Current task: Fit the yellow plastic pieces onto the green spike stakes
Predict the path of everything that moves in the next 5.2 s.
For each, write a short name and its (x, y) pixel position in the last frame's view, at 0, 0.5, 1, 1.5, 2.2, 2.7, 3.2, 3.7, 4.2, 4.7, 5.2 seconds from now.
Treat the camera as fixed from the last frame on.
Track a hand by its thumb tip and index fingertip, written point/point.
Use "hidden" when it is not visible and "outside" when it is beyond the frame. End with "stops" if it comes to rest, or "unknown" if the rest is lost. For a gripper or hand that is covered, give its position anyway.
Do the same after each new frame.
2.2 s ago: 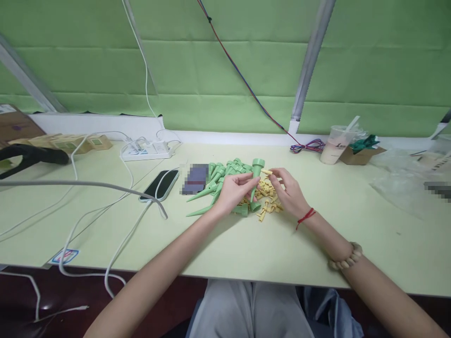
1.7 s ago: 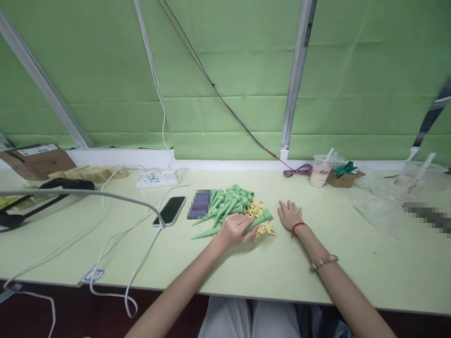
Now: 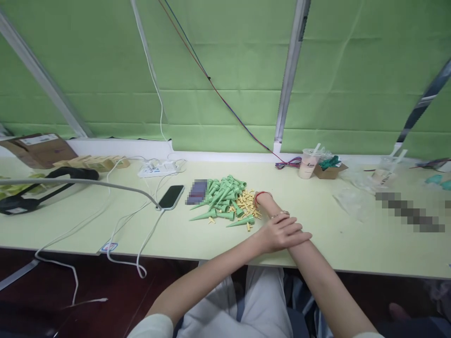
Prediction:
green spike stake: (243, 222) (243, 222) (245, 218) (242, 186) (237, 189) (236, 186) (238, 187) (238, 188) (240, 187) (238, 187) (241, 186)
yellow plastic valve piece: (249, 227) (249, 226) (249, 224) (246, 209) (242, 188) (243, 184) (242, 188) (244, 185) (241, 190) (243, 185) (241, 189)
left hand: (293, 234)/(308, 233) (256, 215)/(258, 200) (242, 219)/(241, 216) (245, 191)/(244, 189) (241, 193)/(239, 198) (240, 189)/(239, 194) (240, 190)/(238, 193) (243, 190)/(241, 195) (241, 193)/(244, 189) (242, 190)/(246, 191) (240, 191)/(243, 184)

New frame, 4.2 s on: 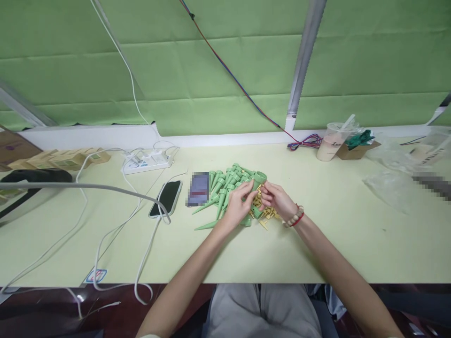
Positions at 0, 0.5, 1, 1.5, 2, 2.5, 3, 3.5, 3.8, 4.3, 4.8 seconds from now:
green spike stake: (255, 184) (253, 183) (258, 182) (252, 184) (256, 182) (254, 183) (240, 178) stops
yellow plastic valve piece: (260, 190) (262, 182) (261, 188) (259, 185) (261, 186) (261, 185) (249, 177) (246, 173) stops
left hand: (257, 192)/(260, 185) (260, 188)/(263, 188) (256, 190)/(259, 179) (255, 188)/(256, 182) (256, 190)/(258, 181) (256, 189)/(257, 181) (246, 180)/(248, 176) (244, 180)/(239, 177) stops
right hand: (263, 179)/(266, 192) (260, 184)/(260, 191) (264, 177)/(271, 193) (262, 184)/(263, 193) (264, 180)/(270, 195) (261, 185)/(264, 194) (270, 177)/(265, 190) (259, 199)/(261, 199) (256, 202)/(258, 202) (265, 184)/(267, 187) (268, 187)/(269, 189)

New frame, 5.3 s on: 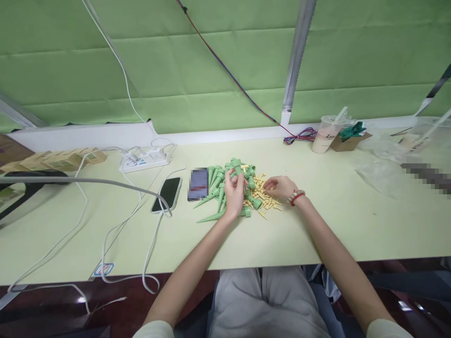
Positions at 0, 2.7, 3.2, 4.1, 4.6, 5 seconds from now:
green spike stake: (235, 172) (241, 211) (241, 211) (243, 228) (231, 173) (225, 168)
yellow plastic valve piece: (245, 167) (248, 216) (248, 216) (245, 236) (241, 178) (236, 166)

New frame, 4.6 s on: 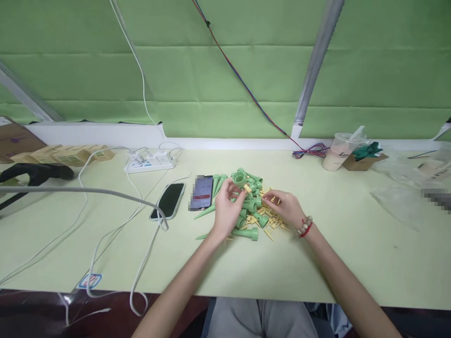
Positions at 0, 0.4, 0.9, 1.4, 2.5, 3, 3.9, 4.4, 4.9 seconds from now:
green spike stake: (237, 183) (232, 177) (232, 180) (223, 173) (250, 191) (249, 193) (251, 188) stops
yellow plastic valve piece: (247, 189) (243, 176) (243, 174) (230, 170) (259, 188) (259, 189) (260, 190) (261, 192) (259, 188)
left hand: (245, 190)/(240, 184) (240, 182)/(234, 184) (242, 183)/(234, 191) (222, 175)/(225, 185) (251, 187)/(251, 182) stops
right hand: (264, 200)/(262, 200) (235, 226)/(232, 227) (233, 227)/(231, 226) (245, 197)/(246, 196) (259, 190)/(257, 190) (256, 193)/(254, 190) (262, 188)/(261, 192) (268, 183)/(260, 194) (262, 187)/(259, 190)

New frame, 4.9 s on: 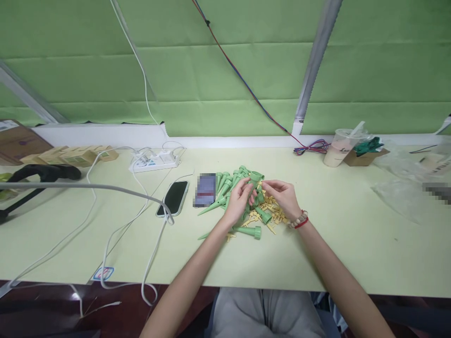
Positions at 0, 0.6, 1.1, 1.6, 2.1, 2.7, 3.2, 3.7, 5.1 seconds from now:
green spike stake: (253, 183) (251, 184) (255, 185) (254, 187) (258, 189) (258, 189) (266, 191) (312, 181) (314, 176)
yellow plastic valve piece: (261, 185) (261, 184) (264, 189) (263, 192) hidden hidden hidden hidden (313, 180)
green spike stake: hidden hidden hidden hidden hidden hidden hidden (254, 197) (239, 190)
left hand: (255, 184)/(254, 180) (253, 183)/(254, 180) (259, 187)/(257, 182) (259, 190)/(257, 183) (260, 194)/(260, 183) (260, 193)/(258, 182) (268, 199)/(269, 191) (264, 202)/(260, 191) (231, 176)/(248, 188)
right hand: (264, 183)/(261, 186) (264, 183)/(262, 187) (268, 181)/(268, 195) (268, 180)/(268, 196) (270, 178)/(270, 193) (269, 179)/(269, 193) (265, 183)/(263, 182) (301, 180)/(319, 173) (265, 192)/(266, 194)

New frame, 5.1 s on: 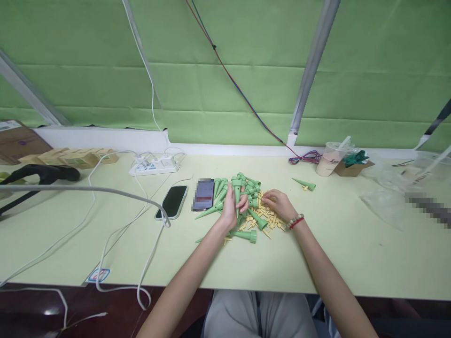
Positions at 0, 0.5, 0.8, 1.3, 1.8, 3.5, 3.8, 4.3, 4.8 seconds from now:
green spike stake: (237, 194) (239, 195) (240, 195) (240, 195) (243, 197) (244, 195) (243, 194) (247, 196) (242, 191)
yellow plastic valve piece: hidden hidden hidden (261, 201) (263, 190) (251, 196) (251, 195) (255, 200) (250, 194)
left hand: (230, 181)/(246, 193) (236, 183)/(245, 197) (237, 183)/(246, 196) (239, 184)/(246, 195) (240, 184)/(250, 197) (245, 188)/(246, 201) (247, 188)/(246, 201) (254, 197)/(250, 200) (246, 187)/(245, 200)
right hand: (262, 198)/(263, 200) (263, 195)/(264, 192) (264, 195)/(263, 197) (259, 206)/(258, 201) (264, 189)/(261, 191) (255, 195)/(253, 195) (254, 198)/(249, 196) (255, 196)/(261, 208) (253, 198)/(250, 198)

